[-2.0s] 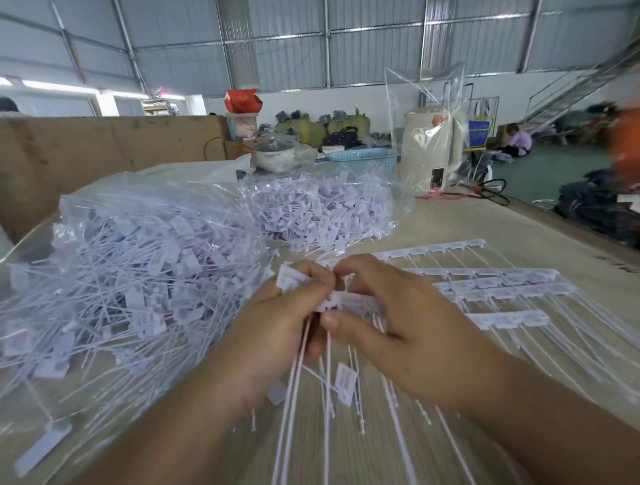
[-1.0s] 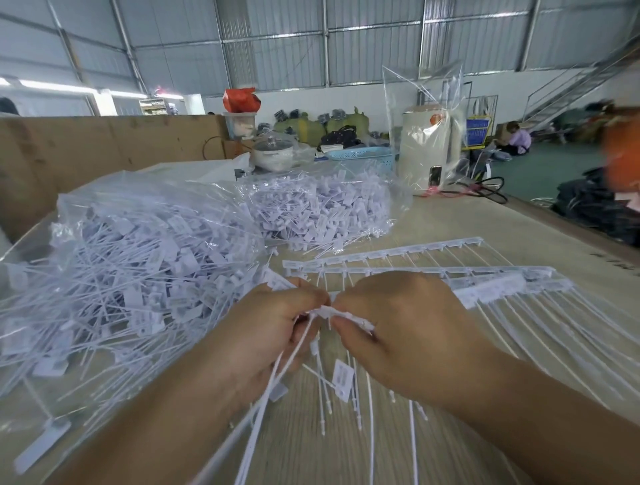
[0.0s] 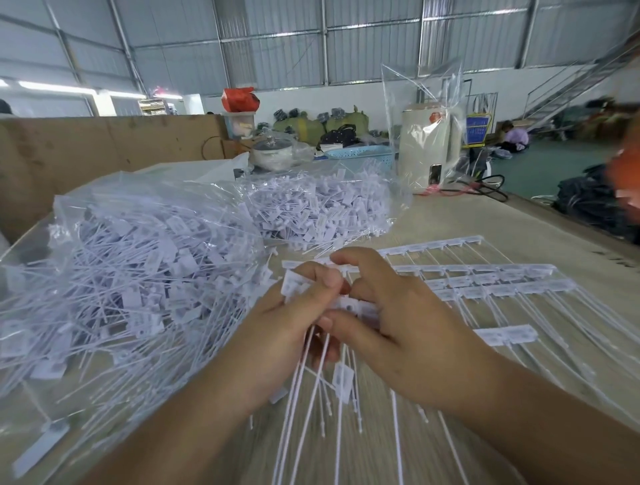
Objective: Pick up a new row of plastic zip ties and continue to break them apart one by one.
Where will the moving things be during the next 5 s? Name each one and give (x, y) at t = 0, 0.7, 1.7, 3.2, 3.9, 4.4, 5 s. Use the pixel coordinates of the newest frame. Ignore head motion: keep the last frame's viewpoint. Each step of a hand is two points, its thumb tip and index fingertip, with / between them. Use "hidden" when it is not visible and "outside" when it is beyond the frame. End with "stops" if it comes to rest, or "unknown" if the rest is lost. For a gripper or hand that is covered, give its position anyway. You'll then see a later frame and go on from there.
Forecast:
row of white zip ties: (368, 310) (366, 305) (359, 303) (359, 297) (364, 299) (360, 305) (354, 308)
bunch of separated white zip ties: (297, 288) (278, 277) (289, 284) (284, 286) (311, 316) (299, 299) (293, 286)
left hand: (347, 271)/(352, 293) (320, 273)/(320, 288) (343, 271)/(339, 303) (325, 282)/(329, 291) (342, 301)/(350, 306) (333, 288)/(351, 305) (323, 289)/(322, 289)
right hand: (317, 314)/(318, 261) (335, 307)/(377, 326) (324, 311)/(321, 247) (322, 307)/(358, 317) (326, 307)/(347, 304) (321, 313)/(322, 255) (347, 292)/(389, 320)

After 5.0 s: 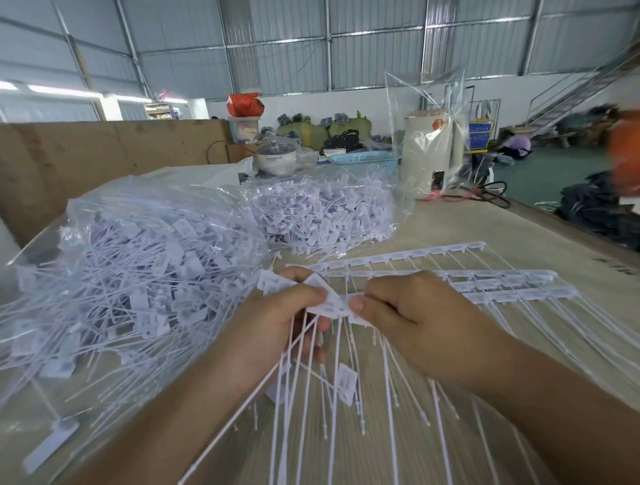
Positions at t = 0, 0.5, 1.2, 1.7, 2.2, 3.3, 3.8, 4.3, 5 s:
row of white zip ties: (358, 312) (361, 301) (359, 302) (352, 301) (355, 304) (363, 328) (363, 305) (356, 300) (364, 295)
bunch of separated white zip ties: (298, 290) (291, 284) (292, 289) (289, 290) (282, 286) (312, 299) (287, 287) (304, 305) (297, 286)
left hand: (327, 294)/(326, 293) (336, 291)/(337, 274) (339, 284)/(331, 282) (336, 289)/(326, 292) (303, 272)/(299, 275) (369, 314)/(364, 304) (339, 292)/(324, 288) (332, 289)/(329, 295) (348, 279)/(337, 285)
right hand: (351, 296)/(392, 325) (344, 307)/(366, 327) (343, 308)/(365, 328) (336, 303)/(340, 308) (342, 300)/(367, 320) (316, 338)/(329, 233) (340, 313)/(376, 329) (344, 304)/(374, 324) (337, 300)/(338, 273)

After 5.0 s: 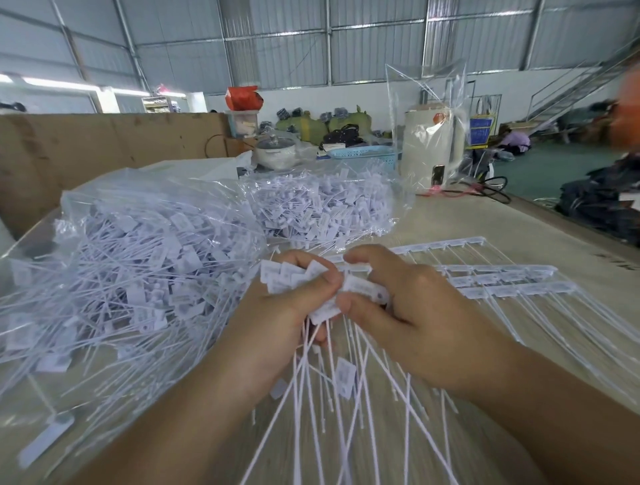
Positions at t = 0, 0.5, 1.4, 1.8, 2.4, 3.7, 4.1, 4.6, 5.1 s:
row of white zip ties: (364, 289) (363, 295) (360, 279) (361, 298) (357, 295) (345, 284) (377, 257) hidden hidden
bunch of separated white zip ties: (296, 280) (290, 276) (293, 289) (293, 280) (282, 275) (295, 286) (249, 269) (314, 279) (327, 288)
left hand: (348, 273)/(336, 278) (345, 289)/(325, 275) (312, 266)/(309, 276) (351, 283)/(337, 277) (334, 283)/(317, 277) (323, 272)/(315, 285) (250, 243)/(259, 257) (345, 280)/(344, 276) (357, 326)/(350, 253)
right hand: (336, 294)/(337, 267) (334, 307)/(335, 283) (340, 282)/(383, 308) (334, 307)/(329, 255) (338, 302)/(372, 324) (339, 285)/(381, 313) (360, 257)/(401, 296) (338, 282)/(326, 299) (338, 285)/(328, 280)

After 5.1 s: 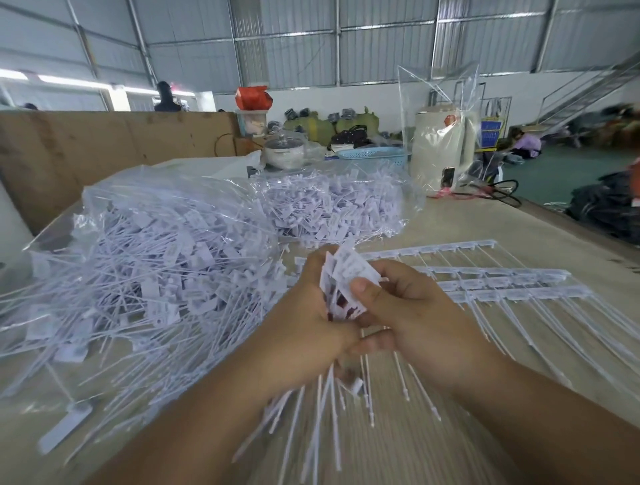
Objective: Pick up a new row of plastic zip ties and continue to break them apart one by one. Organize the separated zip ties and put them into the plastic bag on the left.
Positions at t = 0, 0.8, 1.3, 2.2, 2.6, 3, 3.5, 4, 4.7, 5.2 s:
bunch of separated white zip ties: (345, 285) (321, 289) (338, 323) (355, 335) stops
row of white zip ties: (468, 296) (468, 296) (480, 297) (510, 298) (493, 301) (507, 301) (528, 296) (540, 307) (559, 319) (549, 321)
row of white zip ties: (460, 285) (460, 285) (475, 289) (514, 292) (494, 290) (480, 290) stops
row of white zip ties: (432, 270) (432, 270) (449, 279) (455, 267) (449, 255) stops
row of white zip ties: (400, 253) (400, 253) (400, 253) (430, 260) (441, 249) (444, 243) stops
left hand: (372, 324)/(365, 253) (344, 303)/(301, 241) (376, 333)/(368, 285) (388, 337)/(386, 306) (368, 338)/(385, 338) (391, 367)/(362, 360) (344, 308)/(348, 311) (339, 265)/(353, 280) (354, 286)/(370, 289) (372, 290)/(369, 292)
right hand: (351, 283)/(341, 279) (369, 329)/(390, 334) (398, 320)/(396, 318) (397, 293)/(405, 293) (395, 309)/(396, 295) (411, 304)/(402, 289) (411, 274)/(421, 270) (398, 294)/(419, 299) (371, 295)/(372, 306) (357, 303)/(382, 319)

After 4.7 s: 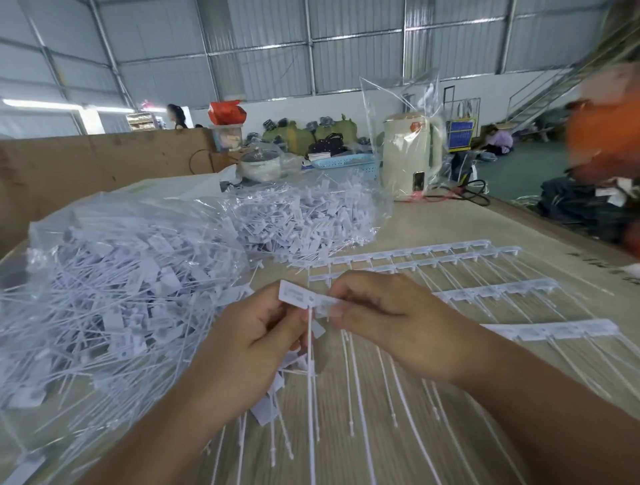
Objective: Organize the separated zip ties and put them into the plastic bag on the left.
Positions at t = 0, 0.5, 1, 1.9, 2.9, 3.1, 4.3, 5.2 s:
row of white zip ties: (485, 330) (478, 335) (468, 349) (457, 346) (452, 352) (454, 349) (445, 341) (434, 337)
small bunch of white zip ties: hidden hidden hidden hidden (290, 319) (292, 307) (278, 294) (284, 293)
left hand: (311, 304)/(327, 305) (325, 308)/(325, 309) (319, 294)/(325, 286) (323, 300)/(323, 294) (305, 292)/(329, 312) (321, 305)/(330, 310) (293, 276)/(298, 286) (294, 265)/(330, 256)
right hand: (329, 311)/(331, 322) (315, 321)/(340, 335) (315, 298)/(322, 324) (310, 299)/(316, 329) (302, 324)/(296, 284) (300, 327)/(296, 267) (310, 299)/(334, 313) (315, 291)/(324, 306)

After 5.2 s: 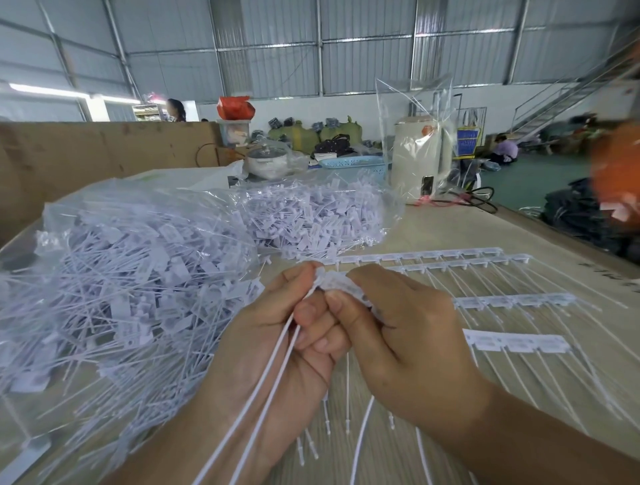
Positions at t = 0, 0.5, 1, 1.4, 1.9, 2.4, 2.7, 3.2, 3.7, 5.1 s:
row of white zip ties: (470, 339) (481, 345) (475, 342) (487, 333) (483, 334) (475, 327) (474, 336) (483, 344) (518, 344) (485, 352)
small bunch of white zip ties: (308, 288) (293, 268) (303, 294) (300, 291) (306, 294) (317, 296) (322, 298) (332, 315) (316, 296) (297, 291)
left hand: (317, 260)/(361, 252) (294, 254)/(286, 278) (338, 292)/(342, 300) (324, 281)/(330, 294) (320, 277)/(330, 281) (323, 278)/(328, 284) (320, 282)/(328, 289) (337, 288)/(354, 303) (312, 281)/(325, 284) (325, 277)/(334, 275)
right hand: (340, 287)/(345, 304) (349, 268)/(368, 302) (318, 331)/(320, 257) (327, 316)/(358, 332) (332, 302)/(348, 319) (340, 279)/(364, 315) (326, 308)/(338, 313) (318, 322)/(324, 260) (343, 299)/(346, 290) (326, 298)/(363, 320)

